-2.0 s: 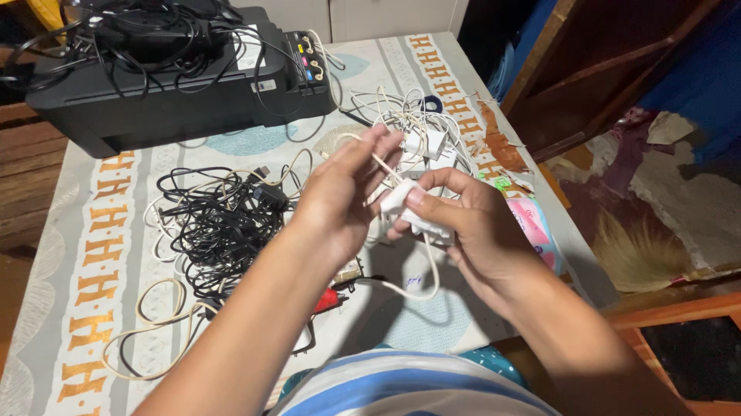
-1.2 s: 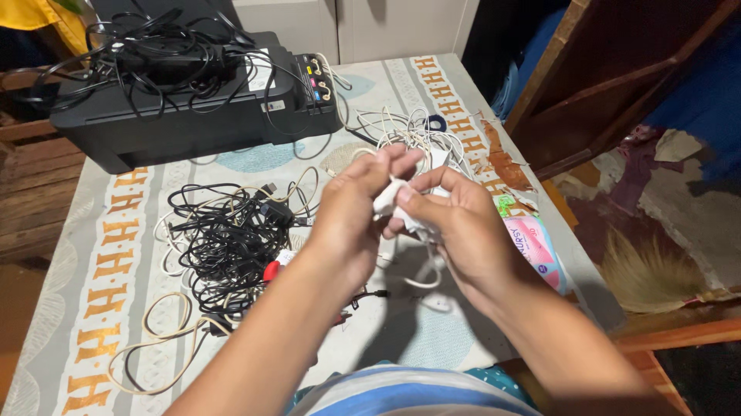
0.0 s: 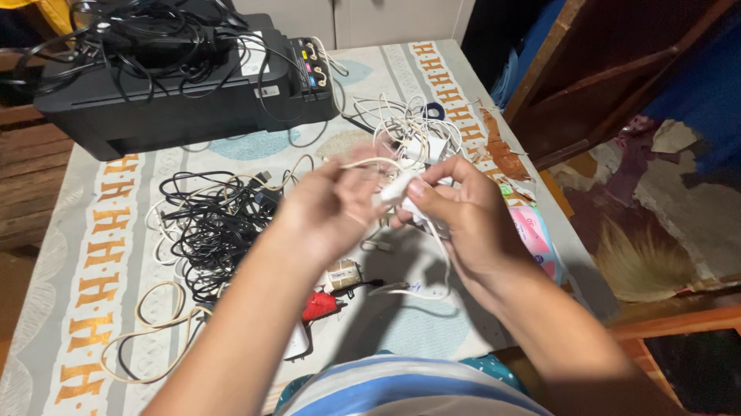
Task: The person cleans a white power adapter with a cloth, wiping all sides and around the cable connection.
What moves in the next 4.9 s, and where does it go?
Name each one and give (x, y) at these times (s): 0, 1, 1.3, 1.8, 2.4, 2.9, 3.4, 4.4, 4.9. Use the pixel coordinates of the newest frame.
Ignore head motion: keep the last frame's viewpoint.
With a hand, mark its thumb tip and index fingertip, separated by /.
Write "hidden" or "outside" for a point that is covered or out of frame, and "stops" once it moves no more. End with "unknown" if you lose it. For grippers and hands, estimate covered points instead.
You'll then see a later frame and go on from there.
white cleaning wipe: (408, 199) (401, 195) (390, 199) (389, 202) (387, 199) (402, 200) (417, 194) (403, 216) (399, 220)
white USB cable: (388, 163) (418, 256) (368, 168) (429, 257) (408, 252) (394, 152) (372, 165) (464, 297) (386, 181)
left hand: (336, 158)/(365, 145) (390, 157)/(418, 165) (339, 141)/(376, 135) (371, 172)/(399, 171) (362, 158)/(391, 153) (368, 141)/(394, 142) (336, 128)/(356, 140) (381, 142)/(397, 139) (372, 151)/(379, 141)
right hand: (413, 187)/(416, 188) (401, 181)/(404, 181) (394, 189)/(400, 187) (398, 192)/(401, 190) (394, 190)/(402, 188) (414, 179)/(421, 184) (421, 172)/(429, 178) (389, 190)/(398, 186) (398, 205)/(409, 200)

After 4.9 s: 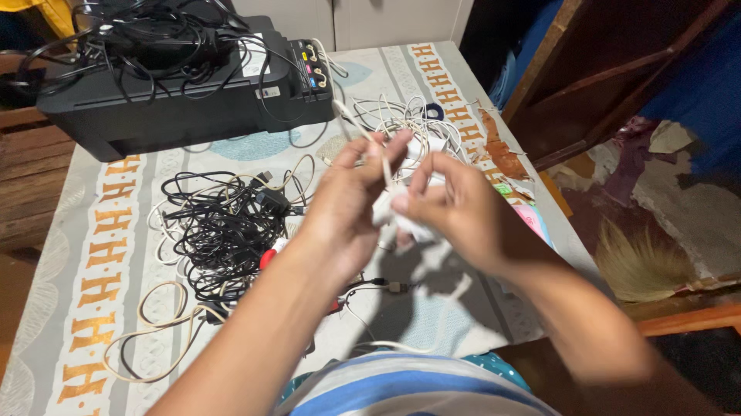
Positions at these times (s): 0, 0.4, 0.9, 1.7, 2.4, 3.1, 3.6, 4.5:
white cleaning wipe: (402, 217) (400, 227) (398, 212) (411, 181) (408, 192) (408, 202) (411, 202) (405, 181)
white USB cable: (389, 179) (381, 175) (389, 172) (420, 240) (420, 254) (413, 256) (415, 268) (420, 271)
left hand: (375, 149)/(383, 140) (345, 130)/(362, 122) (356, 147)/(375, 135) (376, 131)/(402, 128) (399, 118)/(428, 145) (365, 125)/(387, 127) (367, 137)/(387, 138) (339, 127)/(374, 158)
right hand: (401, 203)/(412, 198) (399, 219)/(413, 212) (396, 203)/(408, 196) (410, 162)/(422, 161) (394, 166)/(403, 145) (403, 175)/(418, 168) (404, 168)/(412, 162) (402, 154)/(415, 144)

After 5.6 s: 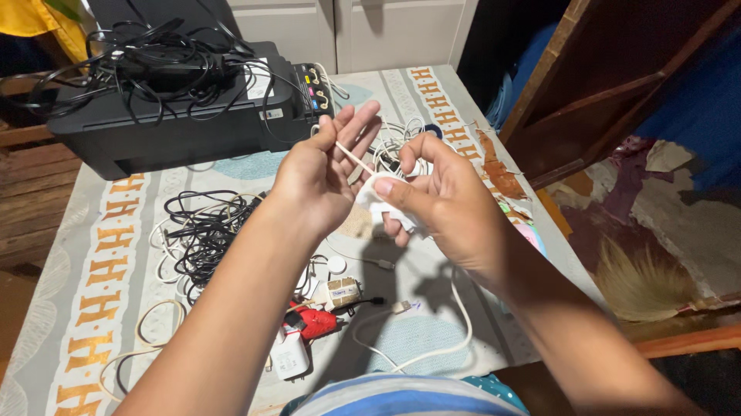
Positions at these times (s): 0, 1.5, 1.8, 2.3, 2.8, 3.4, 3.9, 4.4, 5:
white cleaning wipe: (384, 202) (395, 198) (393, 207) (409, 203) (394, 198) (401, 210) (403, 223) (405, 272) (425, 302)
white USB cable: (359, 162) (396, 226) (407, 251) (395, 233) (438, 263) (374, 166) (365, 176) (334, 186) (285, 179)
left hand: (322, 110)/(354, 104) (383, 134)/(399, 170) (361, 143)/(409, 145) (391, 148)/(415, 167) (392, 137)/(409, 154) (345, 141)/(390, 150) (340, 141)/(367, 131) (267, 117)/(289, 98) (278, 152)/(303, 171)
right hand: (381, 184)/(402, 174) (386, 171)/(403, 169) (390, 184)/(402, 178) (402, 174)/(401, 173) (390, 173)/(403, 176) (400, 186)/(407, 189) (397, 197)/(403, 198) (391, 250)/(409, 252) (422, 286)/(424, 282)

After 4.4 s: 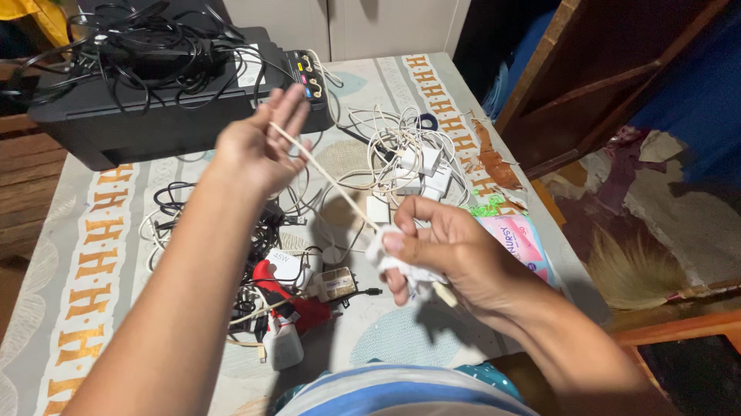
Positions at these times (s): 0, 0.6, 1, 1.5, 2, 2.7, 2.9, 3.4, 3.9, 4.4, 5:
white cleaning wipe: (402, 263) (421, 293) (405, 286) (420, 285) (435, 285) stops
white USB cable: (328, 177) (277, 171) (271, 182) (298, 214) (382, 164) (393, 138) (397, 138) (403, 135) hidden hidden hidden
white power adapter with cord: (284, 347) (284, 347) (284, 347) (284, 347) (284, 347) (284, 347) (284, 347) (284, 347) (284, 347) (284, 347) (271, 362)
left hand: (258, 107)/(280, 87) (270, 143)/(295, 163) (258, 174)/(279, 182) (277, 167)/(287, 170) (338, 121)/(346, 130) (302, 137)/(304, 148) (301, 141)/(302, 152) (259, 205)/(270, 201) (255, 277)/(255, 282) (255, 344)/(258, 318) (275, 318)/(277, 300)
right hand: (386, 242)/(404, 243) (417, 277)/(419, 273) (398, 271)/(404, 266) (334, 217)/(327, 226) (377, 147)/(366, 144) (407, 166)/(401, 153) (408, 169)/(403, 158) (408, 181)/(400, 153) (324, 304)/(305, 292) (308, 338)/(302, 329) (277, 359)/(277, 344)

